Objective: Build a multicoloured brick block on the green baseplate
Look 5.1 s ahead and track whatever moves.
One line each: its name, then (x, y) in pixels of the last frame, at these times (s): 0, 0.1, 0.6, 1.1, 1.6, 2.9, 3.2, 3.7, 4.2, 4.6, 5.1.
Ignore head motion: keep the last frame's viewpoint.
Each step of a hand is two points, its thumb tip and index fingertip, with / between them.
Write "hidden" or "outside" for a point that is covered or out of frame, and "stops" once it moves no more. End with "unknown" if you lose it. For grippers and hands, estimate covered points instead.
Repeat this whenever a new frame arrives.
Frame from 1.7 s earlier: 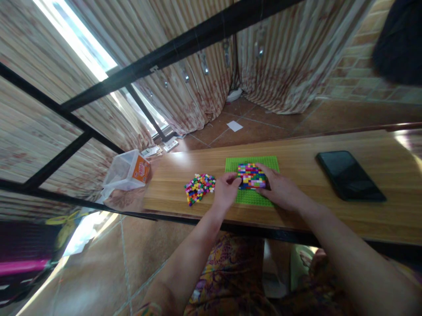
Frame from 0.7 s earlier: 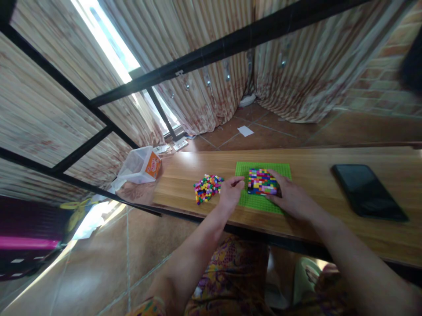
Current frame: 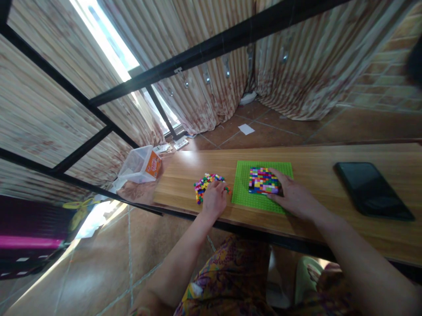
small dark brick: hidden hidden (240, 183) (251, 180) hidden (251, 180) (252, 181) hidden hidden hidden hidden
left hand: (224, 190)/(229, 187) (225, 189)/(230, 187) (238, 185)/(243, 185) (250, 185)/(253, 183) (253, 185)/(255, 185) (250, 181)/(251, 183) (252, 182)/(251, 183) (238, 182)/(240, 182) (226, 193)/(232, 192) (231, 190)/(233, 194) (222, 190)/(228, 190)

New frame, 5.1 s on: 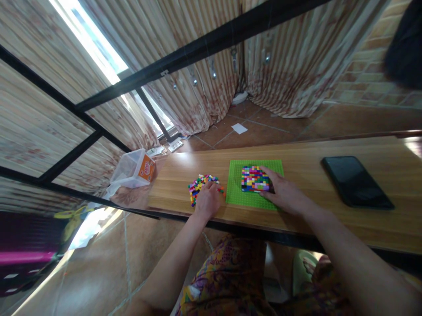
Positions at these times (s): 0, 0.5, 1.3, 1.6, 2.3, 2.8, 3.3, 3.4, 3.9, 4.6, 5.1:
small yellow brick: hidden hidden hidden hidden (235, 189) (235, 184) (249, 187) (251, 188) (251, 188) (247, 197) (251, 188)
small white brick: hidden hidden hidden hidden hidden hidden hidden hidden (248, 191) (239, 197) (234, 200)
left hand: (216, 191)/(221, 190) (217, 191)/(222, 187) (217, 189)/(219, 191) (219, 190)/(223, 190) (237, 184)/(235, 183) (239, 187)/(237, 184) (250, 187)/(247, 187) (252, 188)/(247, 187) (254, 193)/(250, 193) (249, 200)/(251, 202) (234, 202)/(236, 203)
right hand: (260, 190)/(260, 167) (260, 190)/(260, 167) (260, 190)/(260, 167) (260, 190)/(260, 166) (260, 190)/(260, 167) (261, 190)/(259, 167) (256, 189)/(250, 180) (254, 190)/(248, 186) (251, 190)/(247, 191) (249, 196)/(248, 198) (253, 187)/(251, 187)

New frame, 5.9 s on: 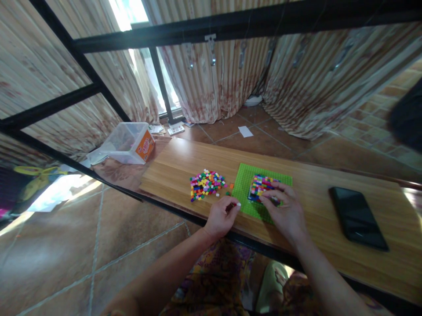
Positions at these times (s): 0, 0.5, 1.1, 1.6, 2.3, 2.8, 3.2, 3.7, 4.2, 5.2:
small white brick: (239, 205) (238, 202) (254, 202) (255, 210) (259, 194) (258, 194) (258, 195) hidden hidden hidden
small red brick: hidden hidden hidden (251, 211) (238, 205) (238, 205) (238, 200) (256, 195) (253, 193) hidden
left hand: (239, 207)/(240, 208) (239, 204)/(240, 205) (255, 208)/(253, 198) (255, 215)/(253, 204) (240, 207)/(243, 208) (239, 206)/(242, 207) (240, 201)/(243, 202) (255, 195)/(257, 194) (255, 197)/(254, 192) (220, 198)/(224, 197)
right hand: (262, 195)/(261, 198) (263, 196)/(261, 198) (254, 206)/(250, 206) (256, 211)/(253, 214) (261, 196)/(258, 196) (260, 195)/(258, 196) (260, 199)/(257, 199) (270, 198)/(266, 191) (264, 200)/(254, 193) (272, 198)/(267, 190)

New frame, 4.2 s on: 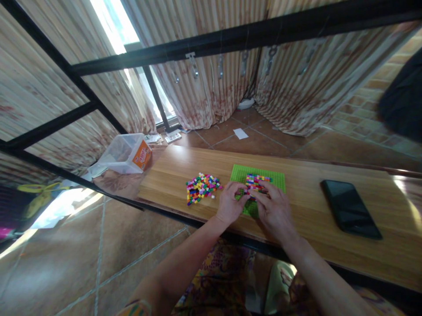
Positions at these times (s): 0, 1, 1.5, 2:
small green brick: (223, 194) (223, 194) (227, 195) (246, 190)
left hand: (248, 195)/(247, 191) (216, 200)/(220, 199) (225, 195)/(229, 199) (246, 193)/(247, 193)
right hand: (257, 198)/(248, 192) (264, 195)/(258, 188) (270, 193)/(263, 187) (274, 192)/(267, 185)

